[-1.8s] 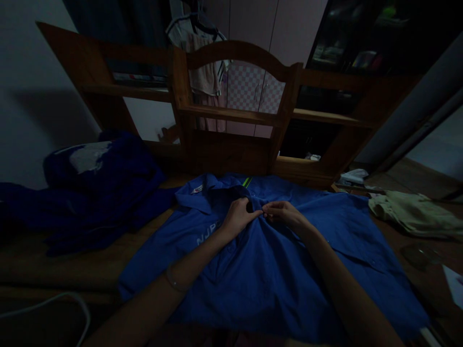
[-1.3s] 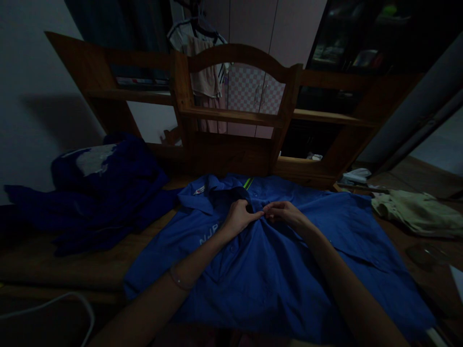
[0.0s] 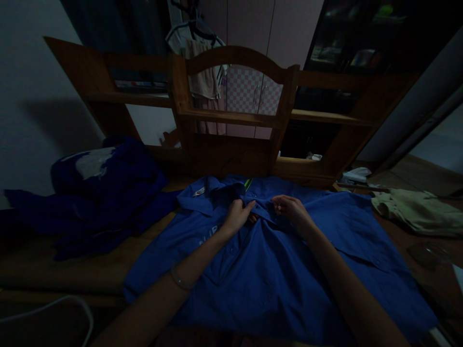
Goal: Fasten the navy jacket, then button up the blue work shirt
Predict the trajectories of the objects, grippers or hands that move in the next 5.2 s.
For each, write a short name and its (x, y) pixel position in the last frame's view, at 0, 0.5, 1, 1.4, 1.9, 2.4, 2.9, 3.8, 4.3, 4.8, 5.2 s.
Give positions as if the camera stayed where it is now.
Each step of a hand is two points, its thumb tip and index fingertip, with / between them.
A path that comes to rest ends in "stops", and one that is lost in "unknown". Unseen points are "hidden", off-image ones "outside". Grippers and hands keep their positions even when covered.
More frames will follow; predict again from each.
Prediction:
left hand: (256, 201)/(255, 211) (220, 181)/(222, 188) (258, 210)/(250, 217) (255, 192)/(254, 206) (263, 214)/(261, 199) (265, 215)/(267, 208) (263, 208)/(263, 209) (265, 213)/(265, 208) (263, 215)/(262, 210) (265, 214)/(263, 205) (265, 212)/(264, 205)
right hand: (277, 200)/(272, 201) (263, 201)/(262, 200) (260, 216)/(258, 210) (261, 212)/(261, 212) (266, 210)/(269, 206) (267, 213)/(267, 207) stops

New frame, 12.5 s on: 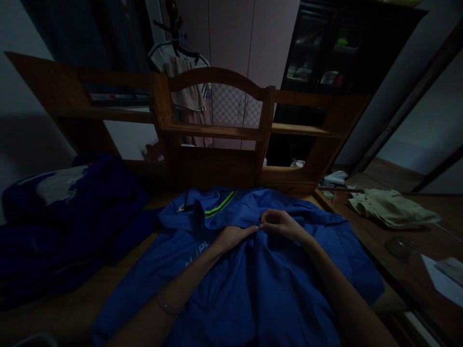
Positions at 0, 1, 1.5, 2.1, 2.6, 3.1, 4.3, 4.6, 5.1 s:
left hand: (257, 227)/(254, 221) (257, 227)/(254, 220) (259, 226)/(261, 226) (259, 225)/(259, 229) (259, 226)/(256, 226) (260, 226)/(257, 218) (254, 223)/(252, 225) (260, 226)/(262, 227) (256, 227)/(257, 226)
right hand: (262, 227)/(263, 225) (265, 228)/(264, 224) (265, 226)/(267, 222) (266, 227)/(266, 228) (264, 227)/(264, 230) (261, 221)/(264, 225) (269, 207)/(265, 216) (273, 206)/(270, 215) (265, 215)/(265, 222)

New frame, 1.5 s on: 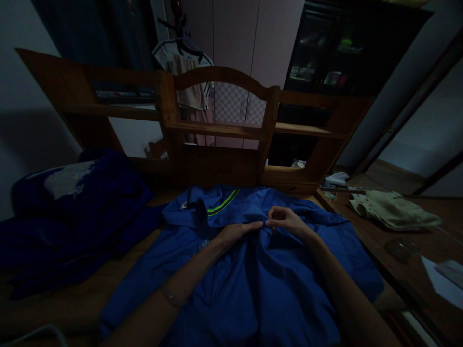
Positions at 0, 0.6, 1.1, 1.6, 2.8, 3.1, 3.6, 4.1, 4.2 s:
left hand: (262, 223)/(264, 224) (261, 223)/(262, 227) (261, 224)/(258, 224) (262, 224)/(260, 216) (257, 221)/(255, 223) (263, 224)/(264, 225) (258, 225)/(259, 224) (249, 217)/(248, 226) (253, 216)/(249, 228)
right hand: (268, 224)/(270, 220) (269, 225)/(268, 226) (267, 225)/(267, 228) (264, 219)/(266, 223) (272, 205)/(267, 214) (275, 205)/(272, 214) (268, 214)/(268, 220) (268, 224)/(269, 227) (273, 235)/(271, 232)

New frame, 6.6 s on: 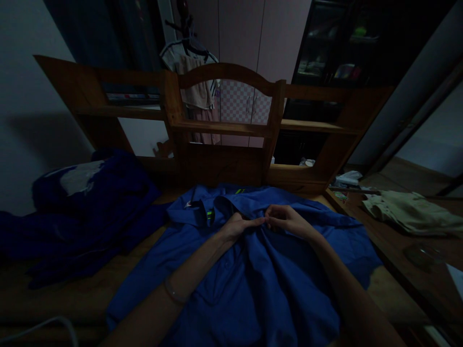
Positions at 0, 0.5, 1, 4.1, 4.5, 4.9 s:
blue work shirt: (261, 257) (261, 256) (260, 256) (255, 268) (254, 266) (253, 258)
left hand: (265, 220)/(264, 210) (263, 217)/(261, 209) (262, 218)/(265, 215) (263, 231)/(255, 208) (263, 229)/(257, 208) unknown

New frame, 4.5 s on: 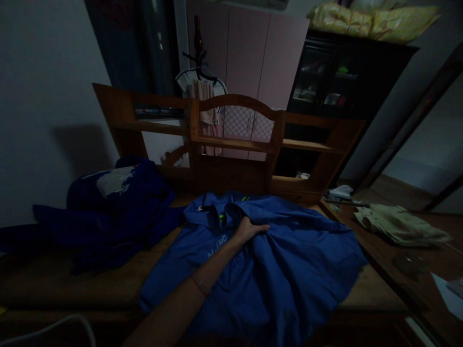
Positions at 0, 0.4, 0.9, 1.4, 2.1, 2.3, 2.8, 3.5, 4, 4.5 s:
blue work shirt: (263, 259) (262, 253) (261, 246) (263, 243) (265, 245) (263, 246) (265, 248) stops

